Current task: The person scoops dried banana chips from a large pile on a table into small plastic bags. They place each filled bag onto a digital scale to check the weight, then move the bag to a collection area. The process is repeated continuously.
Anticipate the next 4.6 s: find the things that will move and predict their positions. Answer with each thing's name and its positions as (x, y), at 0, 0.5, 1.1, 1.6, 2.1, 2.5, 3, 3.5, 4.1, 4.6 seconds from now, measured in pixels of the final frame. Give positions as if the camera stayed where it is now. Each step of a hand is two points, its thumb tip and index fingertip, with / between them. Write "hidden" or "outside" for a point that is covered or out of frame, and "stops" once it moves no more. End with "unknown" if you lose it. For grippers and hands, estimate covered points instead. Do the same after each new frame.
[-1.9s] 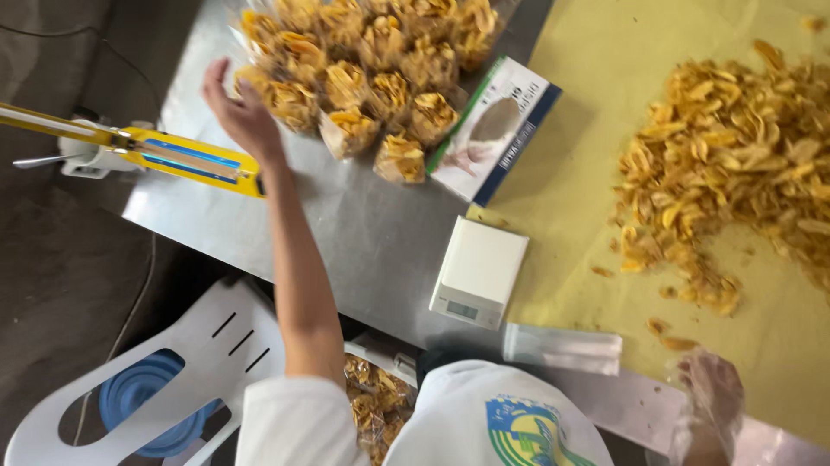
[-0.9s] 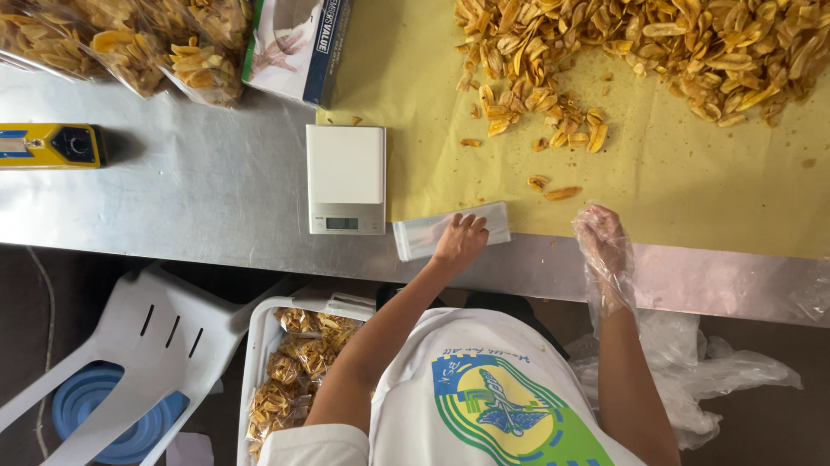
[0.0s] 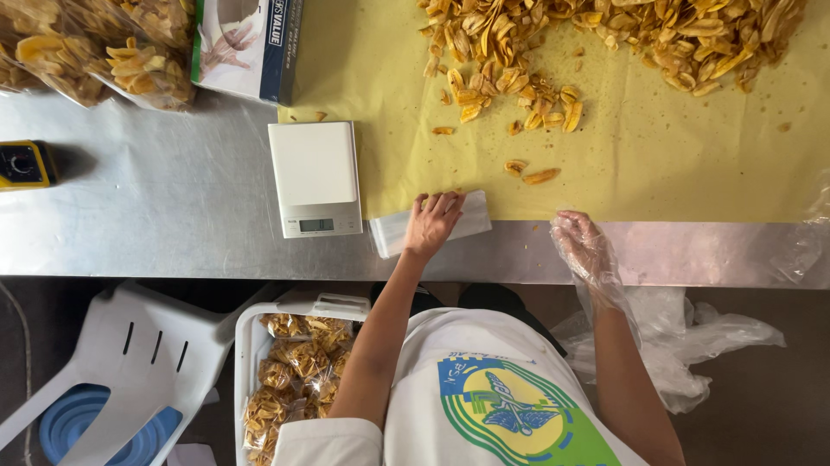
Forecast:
small clear plastic bag: hidden hidden (471, 197) (493, 167) (518, 173) (443, 157) (398, 69) (411, 21) outside (540, 0)
left hand: (459, 215)/(462, 194) (463, 222)/(469, 217) (470, 185)/(468, 192) (509, 206)/(505, 204) (512, 217)/(528, 205) (418, 150)/(428, 155) (365, 103)/(368, 57) (374, 78)/(378, 5) (419, 48)/outside (506, 45)/outside
right hand: (557, 233)/(560, 217) (543, 234)/(545, 219) (482, 187)/(478, 188) (494, 151)/(488, 144) (503, 129)/(507, 113) (480, 201)/(477, 186) (536, 33)/(552, 11) (473, 20)/(457, 13) (523, 69)/(468, 60) (647, 20)/outside

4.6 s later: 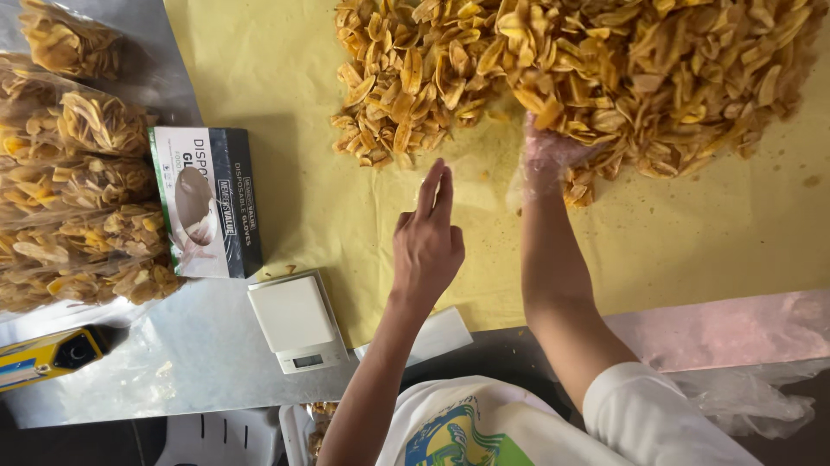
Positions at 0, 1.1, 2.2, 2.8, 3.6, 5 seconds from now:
small clear plastic bag: (464, 184) (502, 169) (498, 167) (490, 180) (297, 301) (275, 339)
left hand: (442, 230)/(442, 171) (470, 212)/(475, 148) (483, 207)/(478, 143) (463, 214)/(466, 152) (276, 338)/(265, 292) (255, 422)/(237, 405)
right hand: (609, 121)/(577, 68) (699, 167)/(680, 152) (662, 124)/(634, 93) (595, 198)/(600, 165) (522, 133)/(567, 108) (461, 212)/(471, 191)

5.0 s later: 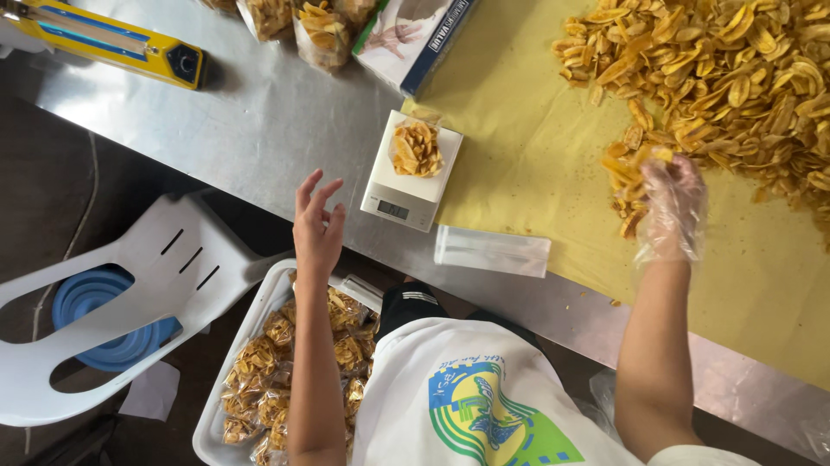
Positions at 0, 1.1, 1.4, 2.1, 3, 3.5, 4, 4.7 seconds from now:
small clear plastic bag: (416, 149) (414, 158) (422, 157) (422, 157) (440, 158) (438, 155) hidden hidden
left hand: (338, 204)/(338, 178) (392, 173)/(394, 147) (374, 188)/(374, 166) (397, 168)/(398, 145) (406, 167)/(413, 148) (403, 160)/(417, 118) outside (527, 183)/(533, 168)
right hand: (643, 163)/(658, 155) (417, 158)/(423, 151) (408, 165)/(417, 157) (417, 165)/(417, 153) (622, 227)/(623, 225) (590, 253)/(588, 251) (591, 254)/(588, 256) (600, 269)/(594, 271)

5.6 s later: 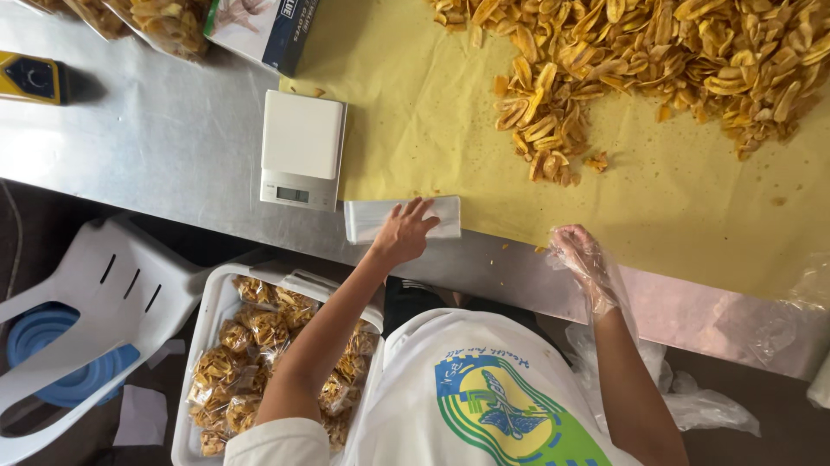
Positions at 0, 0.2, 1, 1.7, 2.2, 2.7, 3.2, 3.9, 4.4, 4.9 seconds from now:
small clear plastic bag: hidden hidden hidden hidden hidden hidden hidden hidden (446, 213) (446, 160)
left hand: (423, 235)/(434, 223) (428, 235)/(438, 226) (430, 238)/(430, 225) (427, 240)/(426, 227) (427, 236)/(427, 228) (440, 216)/(436, 200) (433, 216)/(443, 210) (437, 220)/(438, 217) (446, 220)/(441, 218) (509, 198)/(503, 197)
right hand: (555, 236)/(556, 234) (548, 239)/(548, 236) (529, 278)/(527, 278) (555, 249)/(556, 253) (555, 248)/(557, 252) (556, 250)/(556, 253) (552, 247)/(551, 251) (555, 253)/(555, 258) (474, 199)/(464, 202) (497, 199)/(485, 199)

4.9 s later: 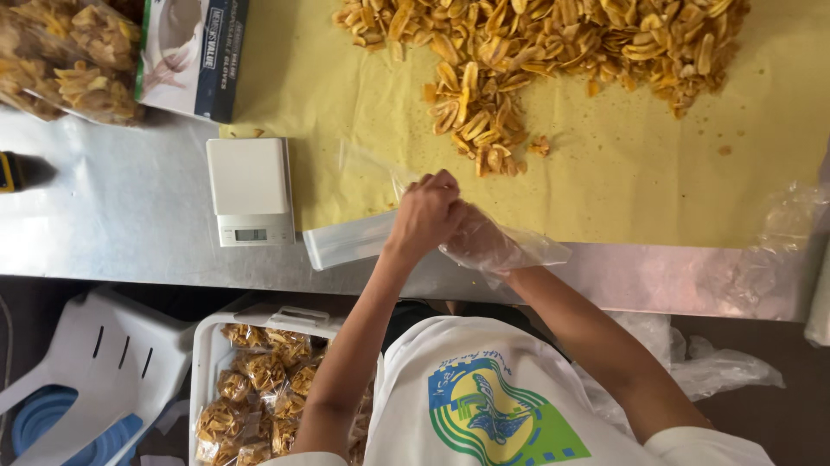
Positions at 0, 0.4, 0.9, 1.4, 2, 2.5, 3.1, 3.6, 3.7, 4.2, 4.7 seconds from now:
small clear plastic bag: (396, 179) (509, 169) (539, 164) (502, 155) (507, 97) (517, 86) (522, 79) (506, 71) (507, 73) (497, 86) (503, 83)
handful of banana chips: hidden hidden hidden hidden hidden hidden hidden hidden hidden (634, 33) (595, 33)
left hand: (461, 204)/(456, 204) (482, 217)/(477, 217) (511, 228)/(516, 209) (489, 146)/(492, 149) (497, 104)/(509, 57) (514, 100)/(517, 30) (517, 85)/(526, 17) (482, 90)/(497, 19) (481, 93)/(497, 26) (481, 103)/(480, 43) (491, 105)/(488, 31)
right hand: (456, 206)/(444, 208) (533, 121)/(520, 121) (545, 123)/(538, 135) (590, 145)/(546, 147) (708, 59)/(684, 84) (649, 20)/outside (574, 61)/(560, 23) (803, 97)/(775, 91) (787, 78)/(762, 75) (633, 53)/(664, 26) (609, 46)/(623, 7)

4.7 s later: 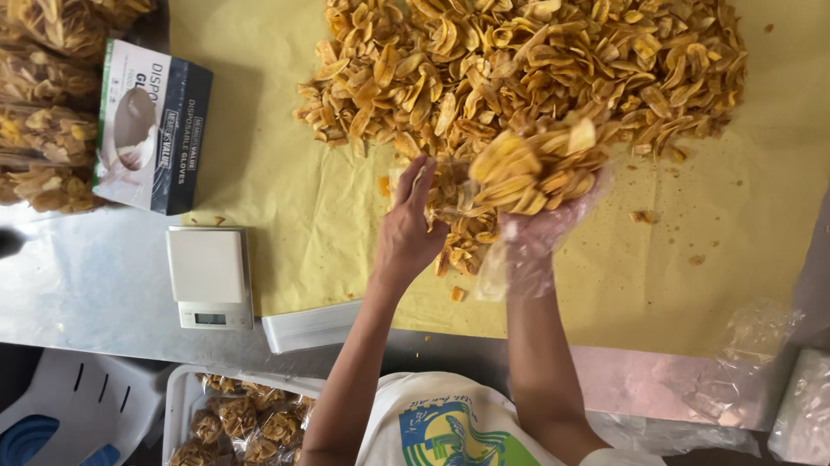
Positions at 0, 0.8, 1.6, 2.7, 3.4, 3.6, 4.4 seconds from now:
small clear plastic bag: (454, 192) (366, 239) (187, 254) (184, 319) stops
handful of banana chips: hidden hidden hidden (500, 237) (150, 360) hidden hidden
left hand: (435, 226)/(428, 158) (331, 272)/(323, 225) (155, 299)/(139, 251) (124, 374)/(108, 352) (120, 383)/(104, 362) (123, 385)/(108, 363) (120, 374)/(108, 352)
right hand: (548, 188)/(567, 142) (571, 232)/(584, 188) (530, 167)/(572, 153) (514, 236)/(522, 228) (140, 376)/(150, 346) (152, 353)/(147, 340) (384, 246)/(386, 227)

